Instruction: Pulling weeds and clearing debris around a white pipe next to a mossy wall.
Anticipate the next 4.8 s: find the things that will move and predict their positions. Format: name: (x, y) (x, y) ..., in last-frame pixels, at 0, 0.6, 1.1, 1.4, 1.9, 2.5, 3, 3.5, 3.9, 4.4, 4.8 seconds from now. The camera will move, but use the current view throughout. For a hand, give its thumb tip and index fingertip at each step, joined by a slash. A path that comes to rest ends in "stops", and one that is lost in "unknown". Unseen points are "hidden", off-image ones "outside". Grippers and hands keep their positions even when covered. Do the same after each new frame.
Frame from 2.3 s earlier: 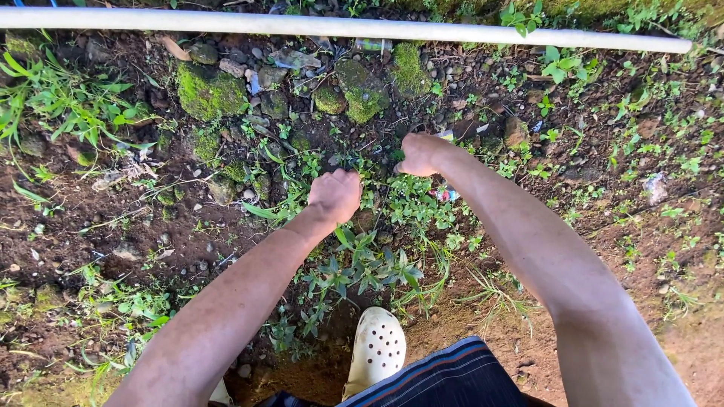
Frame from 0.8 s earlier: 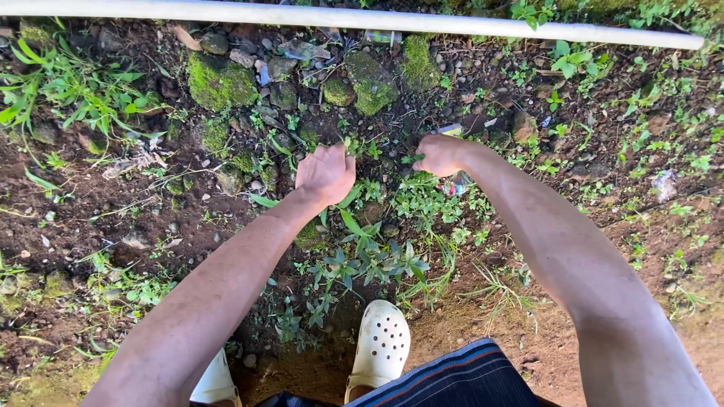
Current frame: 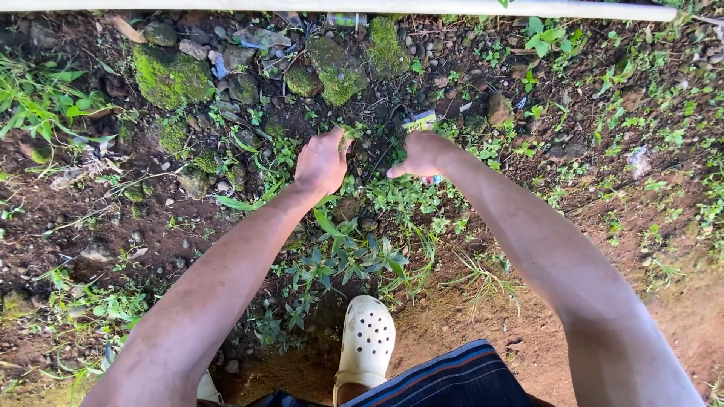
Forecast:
bunch of small leafy weeds: (399, 156) (399, 160) (408, 129) (407, 73) (381, 114) (375, 101) (358, 114) (332, 123) (344, 102) (308, 118) (332, 90)
small handful of weed sprigs: (350, 133) (334, 140) (334, 137) (332, 140) (311, 140) (282, 139) (289, 147) (290, 151) (277, 134) (280, 119) (270, 92)
left hand: (343, 147)/(344, 138) (336, 152)/(324, 152) (332, 154)/(325, 142) (325, 158)/(321, 137) (313, 159)/(295, 149) (283, 164)/(265, 137) (267, 157)/(266, 149) (276, 165)/(274, 137) (253, 143)/(263, 108) (262, 135)/(261, 121) (276, 107)/(259, 102)
right hand: (391, 179)/(422, 172) (400, 171)/(420, 169) (410, 132)/(415, 138) (405, 80)/(408, 97) (375, 133)/(408, 134) (371, 103)/(387, 113) (356, 122)/(369, 130) (347, 141)/(361, 141) (352, 115)/(362, 111) (316, 136)/(337, 117) (335, 106)/(345, 89)

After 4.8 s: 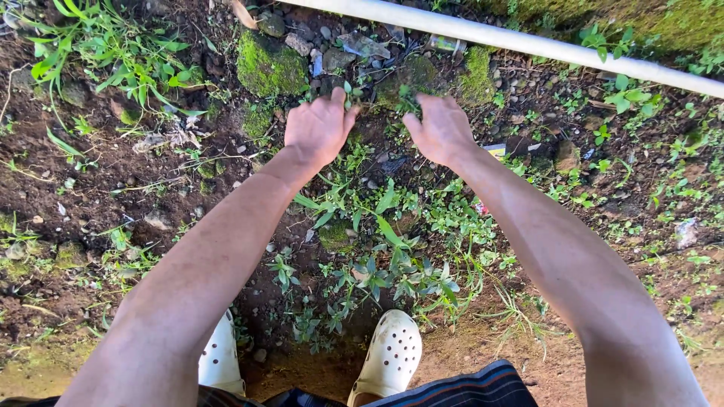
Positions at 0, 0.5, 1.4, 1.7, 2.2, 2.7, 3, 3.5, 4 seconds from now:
small handful of weed sprigs: (351, 94) (336, 73) hidden hidden hidden hidden hidden hidden hidden
thin grass sprigs: hidden hidden hidden hidden (367, 165) (395, 148) (390, 153) (392, 157) (394, 160)
left hand: (353, 108)/(337, 101) (330, 92)/(324, 80) (135, 80)/(99, 15) (247, 161)/(250, 127) (305, 186)/(312, 165) (358, 207)/(334, 183) (354, 197)/(360, 174) (341, 191)/(352, 179) (338, 195)/(326, 197)
right hand: (407, 118)/(419, 103) (408, 105)/(426, 88) (224, 88)/(226, 59) (336, 143)/(362, 125) (370, 173)/(383, 178) (396, 154)/(407, 161) (393, 160)/(398, 163) (396, 163)/(400, 162) (399, 168)/(403, 169)

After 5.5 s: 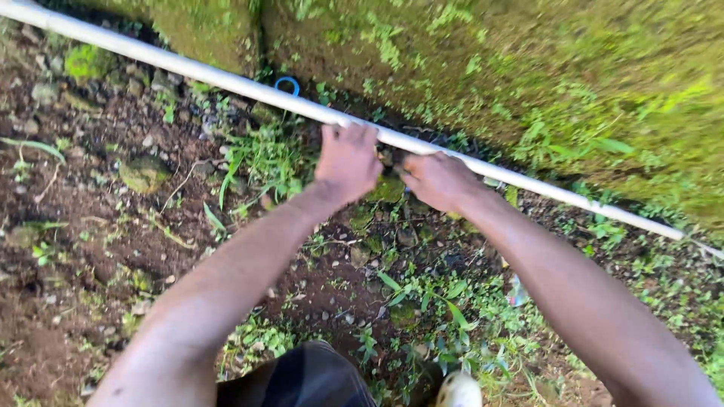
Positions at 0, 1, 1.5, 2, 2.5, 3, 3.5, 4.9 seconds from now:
weed with long broad leaves: (588, 147) (588, 147) (588, 147) (588, 147) (588, 133) (569, 157) (494, 146) hidden
left hand: (374, 160)/(370, 135) (476, 178)/(475, 164) (498, 166)/(493, 166) (519, 144)/(529, 150) (504, 157)/(508, 165) (535, 155)/(532, 180) (473, 128)/(481, 137) (308, 156)/(265, 146)
right hand: (403, 178)/(413, 180) (502, 136)/(494, 153) (511, 154)/(505, 164) (563, 154)/(557, 158) (565, 136)/(557, 152) (538, 169)/(528, 176) (506, 120)/(501, 132) (576, 109)/(568, 116)

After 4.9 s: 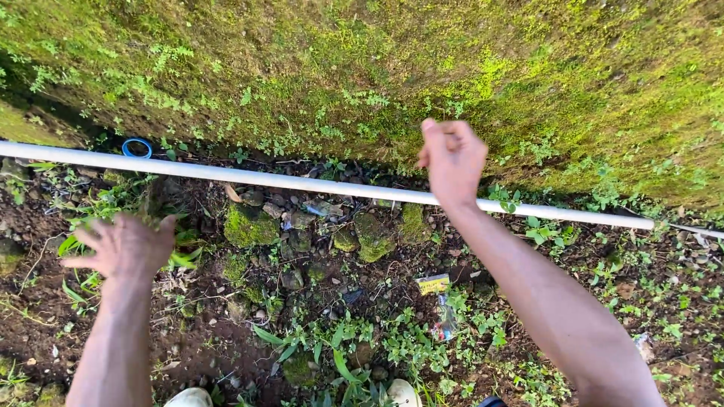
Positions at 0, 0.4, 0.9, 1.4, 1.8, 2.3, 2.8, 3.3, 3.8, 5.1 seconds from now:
left hand: (169, 219)/(117, 217) (312, 163)/(292, 166) (370, 102)/(364, 121) (320, 129)/(319, 144) (324, 146)/(325, 153) (334, 128)/(337, 128) (269, 147)/(273, 145) (262, 138)/(275, 150) (280, 136)/(285, 143) (167, 128)/(122, 150)
right hand: (422, 128)/(420, 135) (448, 109)/(443, 132) (409, 144)/(401, 142) (357, 149)/(365, 150) (372, 135)/(367, 146) (375, 140)/(373, 154) (372, 138)/(364, 147) (296, 143)/(294, 152) (291, 130)/(290, 139) (187, 173)/(192, 169)

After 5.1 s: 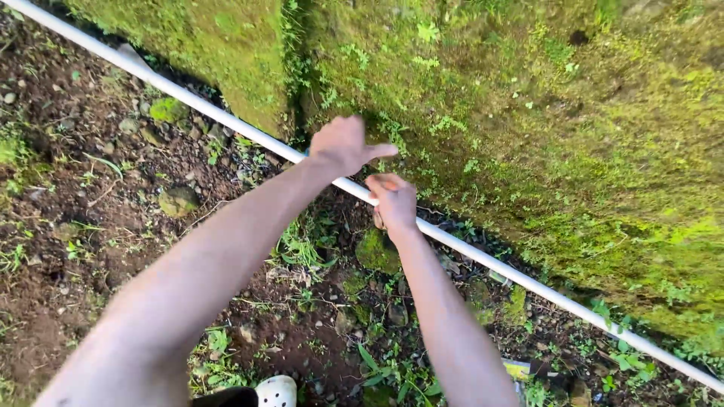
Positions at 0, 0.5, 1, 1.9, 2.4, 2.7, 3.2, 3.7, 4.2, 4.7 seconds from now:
left hand: (398, 153)/(349, 156) (383, 131)/(374, 143) (400, 140)/(373, 145) (294, 200)/(277, 207) (396, 175)/(378, 172) (463, 142)/(435, 145) (448, 117)/(434, 129) (347, 159)/(335, 165) (293, 187)/(278, 193) (341, 165)/(330, 163)
right hand: (366, 184)/(366, 183) (400, 142)/(386, 147) (399, 150)/(392, 148) (325, 183)/(320, 186) (464, 161)/(443, 169) (492, 155)/(470, 164) (465, 161)/(459, 169) (378, 166)/(375, 174) (346, 174)/(345, 176) (371, 161)/(366, 169)

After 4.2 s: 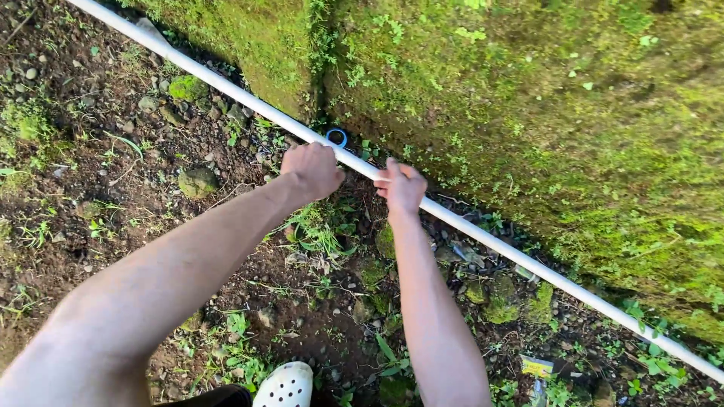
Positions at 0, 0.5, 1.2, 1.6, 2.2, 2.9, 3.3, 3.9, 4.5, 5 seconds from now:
round-leaved weed: (645, 319) (645, 319) (645, 319) (645, 319) (690, 327) (614, 315) (637, 316) (634, 310) hidden hidden
left hand: (333, 173)/(317, 178) (382, 152)/(370, 149) (319, 181)/(313, 167) (409, 202)/(411, 194) (587, 316)/(576, 303) (571, 315)/(582, 292) (599, 320)/(608, 302) (628, 325)/(627, 309) (613, 279)/(609, 286) (595, 277)/(585, 284)
right hand: (388, 162)/(385, 164) (416, 150)/(410, 158) (334, 191)/(340, 180) (477, 239)/(470, 231) (683, 324)/(696, 321) (620, 327)/(623, 330) (641, 344)/(640, 335) (641, 319)/(635, 321) (657, 312)/(651, 311) (619, 307)/(626, 315)

